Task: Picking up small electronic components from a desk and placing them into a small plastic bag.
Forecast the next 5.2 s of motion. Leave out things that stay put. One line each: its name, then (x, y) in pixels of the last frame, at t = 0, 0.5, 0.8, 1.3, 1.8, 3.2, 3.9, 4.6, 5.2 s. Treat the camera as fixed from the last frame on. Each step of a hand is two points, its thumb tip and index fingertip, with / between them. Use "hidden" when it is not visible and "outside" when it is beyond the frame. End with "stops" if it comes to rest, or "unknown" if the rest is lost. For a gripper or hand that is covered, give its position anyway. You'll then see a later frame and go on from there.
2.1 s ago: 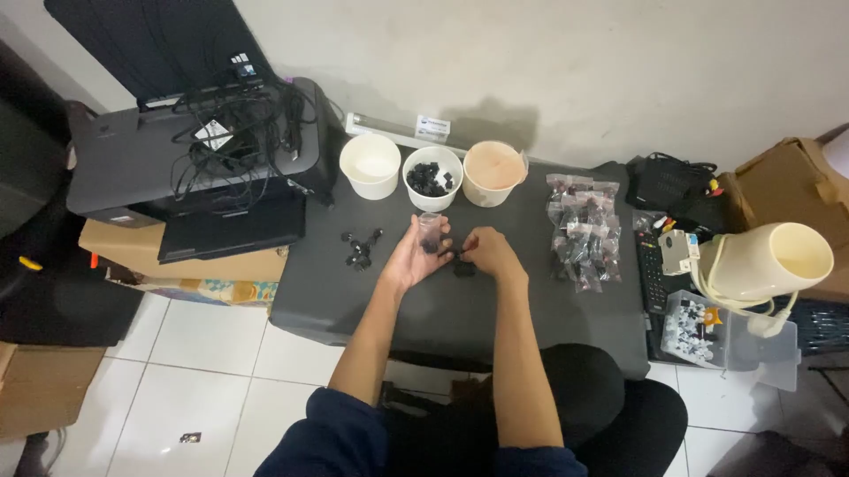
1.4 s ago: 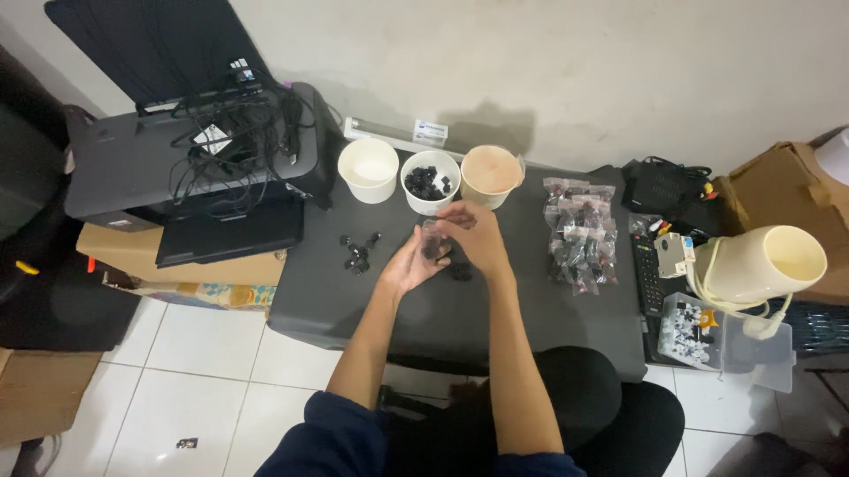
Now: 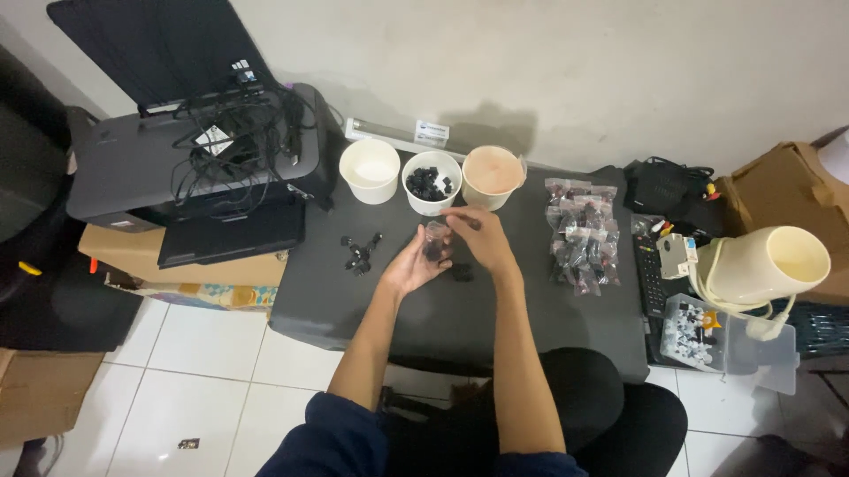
left hand: (424, 222)/(447, 227) (439, 231)/(454, 239) (423, 222)/(448, 229) (429, 224)/(456, 233) (421, 220)/(449, 230) (416, 215)/(446, 224) stops
right hand: (446, 217)/(443, 208) (440, 233)/(439, 228) (463, 225)/(463, 223) (464, 287)/(469, 263) (453, 274)/(455, 246) (469, 250)/(470, 241) (467, 261)/(466, 240) (451, 248)/(451, 236) (460, 244)/(455, 237)

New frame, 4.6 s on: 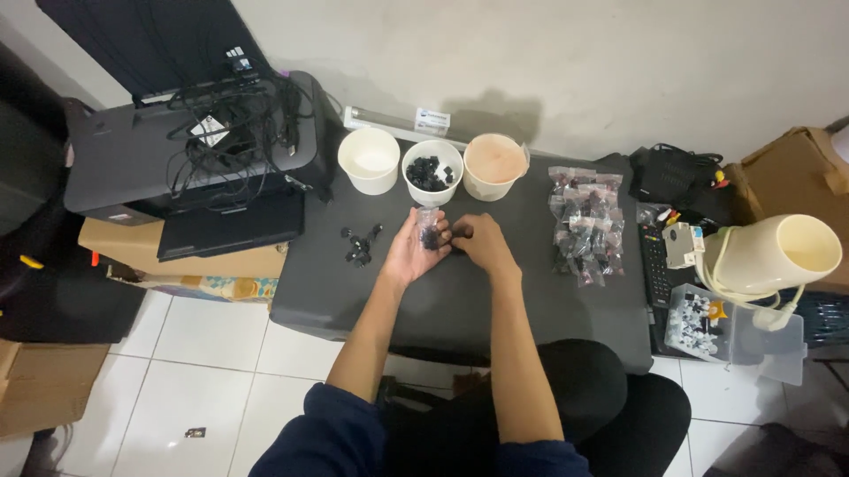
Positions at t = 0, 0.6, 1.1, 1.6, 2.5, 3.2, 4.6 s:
right hand: (452, 240)/(453, 228) (461, 236)/(457, 229) (455, 239)/(456, 229) (454, 211)/(460, 199) (463, 246)/(467, 231) (472, 242)/(475, 239) (469, 245)/(470, 242)

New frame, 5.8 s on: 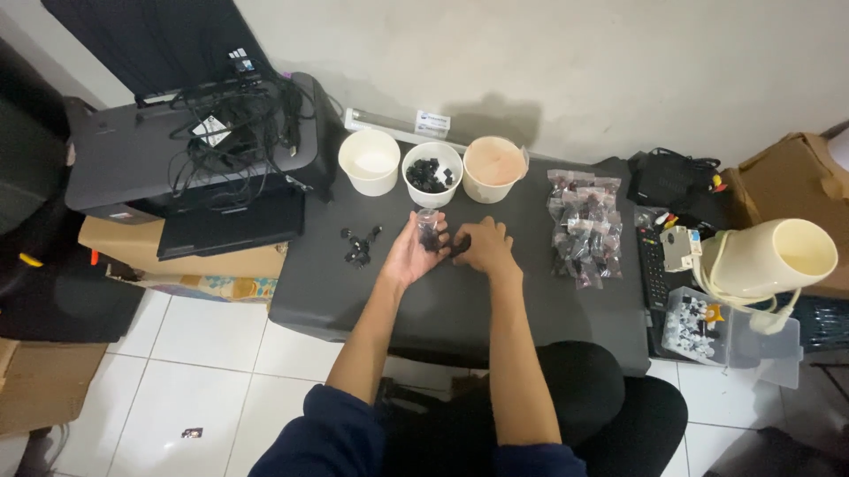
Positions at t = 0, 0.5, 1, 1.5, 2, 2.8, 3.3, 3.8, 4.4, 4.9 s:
right hand: (461, 260)/(458, 243) (454, 252)/(457, 245) (458, 234)/(455, 232) (462, 240)/(459, 235) (463, 239)/(459, 237) (461, 236)/(458, 235) (461, 230)/(459, 225) (445, 222)/(444, 213) (442, 226)/(432, 221) (446, 227)/(435, 227)

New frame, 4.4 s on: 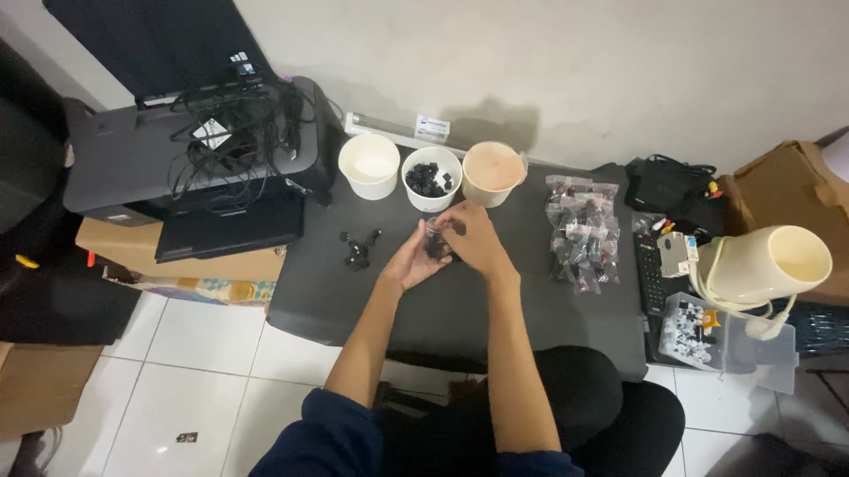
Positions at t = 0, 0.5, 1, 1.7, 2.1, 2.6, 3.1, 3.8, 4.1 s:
left hand: (426, 219)/(446, 224) (429, 214)/(445, 222) (418, 212)/(448, 219) (432, 223)/(450, 224) (431, 224)/(450, 231) (428, 222)/(449, 226) (430, 219)/(447, 226) (437, 231)/(449, 232) (447, 237)/(451, 238)
right hand: (440, 230)/(430, 225) (444, 232)/(434, 231) (479, 241)/(470, 229) (442, 214)/(445, 205) (434, 224)/(437, 222) (436, 212)/(437, 225) (440, 217)/(436, 224) (437, 231)/(438, 231) (441, 228)/(440, 222)

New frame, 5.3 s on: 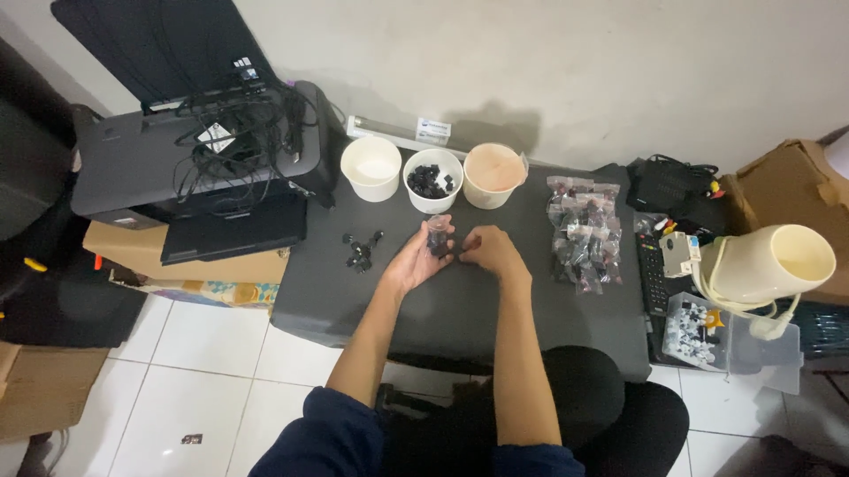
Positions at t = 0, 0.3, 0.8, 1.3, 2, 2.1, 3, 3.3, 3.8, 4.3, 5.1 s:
small clear zip bag of black components: (438, 238) (438, 241) (438, 242) (439, 244) (439, 246) (437, 249) (450, 238) (456, 242) (458, 242) (456, 243) (468, 248)
small black electronic components: (462, 254) (458, 253) (462, 214) (444, 225) hidden hidden hidden hidden hidden hidden hidden
left hand: (428, 219)/(449, 220) (428, 227)/(445, 222) (430, 229)/(447, 231) (431, 226)/(447, 232) (433, 228)/(444, 236) (432, 227)/(444, 235) (453, 222)/(456, 223) (452, 227)/(453, 225) (443, 229)/(444, 226) (441, 230)/(441, 231) (451, 236)/(453, 238)
right hand: (461, 258)/(463, 247) (455, 264)/(455, 249) (461, 216)/(465, 207) (446, 220)/(447, 218) (437, 229)/(437, 227) (435, 242)/(436, 230) (452, 231)/(456, 224) (459, 237)/(462, 225) (463, 230)/(463, 226) (463, 229)/(463, 224) (473, 234)/(474, 230)

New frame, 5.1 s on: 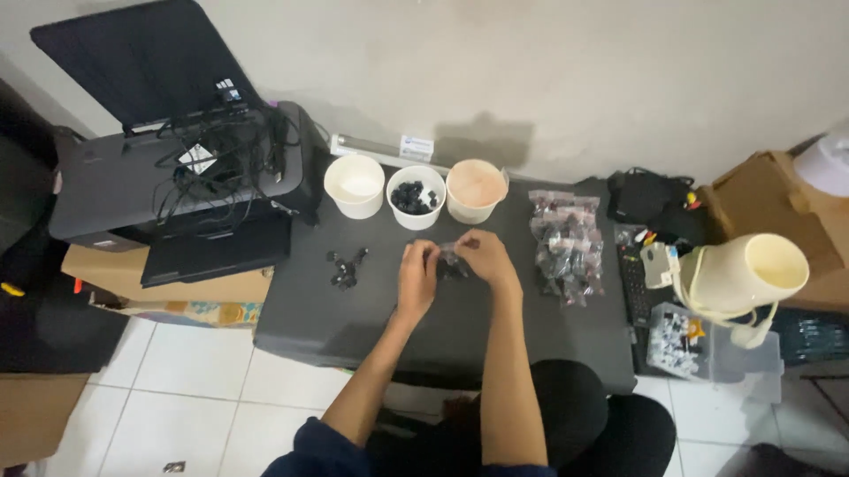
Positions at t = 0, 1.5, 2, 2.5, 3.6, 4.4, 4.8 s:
small clear zip bag of black components: (451, 262) (565, 289) (578, 289) (573, 288) (557, 281) (559, 300) (559, 300)
left hand: (434, 251)/(436, 253) (570, 298)/(546, 275) (555, 264)/(541, 239) (560, 239)/(556, 220) (545, 263)/(546, 246) (368, 237)/(368, 226) (329, 258)/(337, 246)
right hand: (456, 248)/(457, 244) (574, 331)/(565, 337) (572, 344)/(561, 334) (562, 349)/(554, 335) (586, 300)/(586, 317) (407, 234)/(403, 230) (368, 255)/(359, 246)

